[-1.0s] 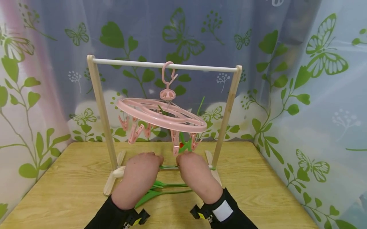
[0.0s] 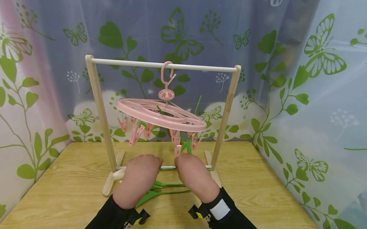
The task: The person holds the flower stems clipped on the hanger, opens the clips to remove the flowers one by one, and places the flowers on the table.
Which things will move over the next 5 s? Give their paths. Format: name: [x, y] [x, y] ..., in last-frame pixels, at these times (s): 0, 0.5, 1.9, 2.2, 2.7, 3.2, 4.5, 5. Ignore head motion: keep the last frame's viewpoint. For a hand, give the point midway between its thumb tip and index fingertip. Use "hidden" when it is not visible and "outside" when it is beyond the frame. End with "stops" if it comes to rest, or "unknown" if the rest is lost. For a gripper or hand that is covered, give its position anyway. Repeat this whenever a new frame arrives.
cream tulip: [165, 169] [164, 170] [164, 173] [164, 174] [164, 176] [164, 178] [164, 182] [164, 183]
left hand: [157, 168] [157, 169] [157, 172] [157, 172] [158, 169] [158, 172] [158, 174] [158, 176]
right hand: [180, 165] [179, 165] [179, 168] [178, 169] [179, 171] [179, 173] [177, 175] [177, 176]

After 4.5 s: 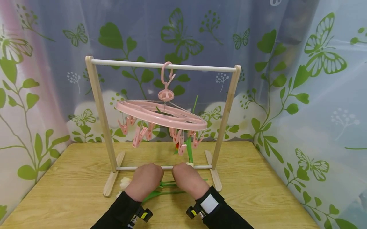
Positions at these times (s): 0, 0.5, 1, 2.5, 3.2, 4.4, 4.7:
left hand: [158, 174] [159, 176] [159, 178] [160, 176] [160, 183] [169, 162] [169, 159]
right hand: [178, 175] [178, 176] [176, 177] [177, 178] [178, 177] [196, 145] [199, 132]

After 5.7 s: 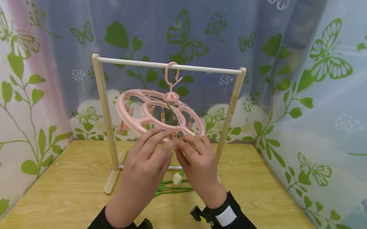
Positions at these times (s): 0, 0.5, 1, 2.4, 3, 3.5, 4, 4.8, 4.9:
pink round clip hanger: [162, 115] [165, 116] [162, 117] [161, 116] [165, 116] [164, 117] [170, 116] stops
cream tulip: [181, 173] [181, 173] [181, 173] [181, 173] [181, 173] [181, 173] [170, 158] [166, 156] [167, 155]
left hand: [174, 145] [170, 145] [153, 141] [159, 143] [152, 140] [156, 142] [156, 146] [163, 159] [163, 159]
right hand: [177, 142] [173, 144] [180, 139] [176, 144] [177, 146] [165, 151] [166, 152] [167, 148] [168, 148]

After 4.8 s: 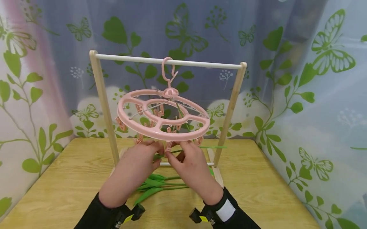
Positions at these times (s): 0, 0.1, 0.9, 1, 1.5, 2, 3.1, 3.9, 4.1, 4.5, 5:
cream tulip: [166, 153] [167, 152] [169, 158] [169, 159] [170, 158] [169, 161] [168, 155] [164, 151] [165, 150] stops
left hand: [163, 156] [163, 156] [165, 156] [166, 156] [168, 156] [165, 159] [161, 157] [157, 150] stops
right hand: [168, 145] [168, 145] [170, 145] [170, 146] [171, 146] [172, 147] [186, 155] [185, 154] stops

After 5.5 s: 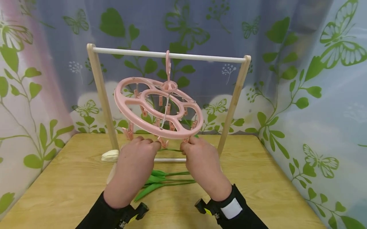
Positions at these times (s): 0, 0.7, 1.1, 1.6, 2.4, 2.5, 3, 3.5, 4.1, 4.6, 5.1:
cream tulip: [165, 149] [169, 151] [167, 152] [166, 154] [166, 157] [166, 157] [167, 158] [167, 160] [167, 161] [167, 162] [167, 164]
left hand: [157, 147] [159, 148] [159, 148] [159, 151] [161, 156] [161, 156] [161, 156] [158, 153] [158, 155] [158, 155] [160, 157]
right hand: [182, 148] [183, 150] [183, 149] [183, 151] [184, 153] [184, 153] [183, 154] [183, 156] [183, 160] stops

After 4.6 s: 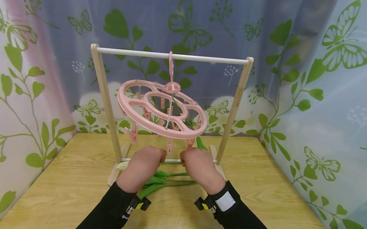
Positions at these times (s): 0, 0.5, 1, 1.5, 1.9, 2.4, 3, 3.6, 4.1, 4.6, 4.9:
cream tulip: [169, 162] [169, 165] [169, 167] [170, 169] [170, 172] [170, 174] [170, 177] stops
left hand: [159, 155] [162, 157] [164, 159] [164, 162] [163, 163] unknown
right hand: [183, 161] [184, 162] [186, 161] [186, 163] [186, 164] [185, 167] [183, 169] [183, 169] [184, 174] [184, 166] [195, 156]

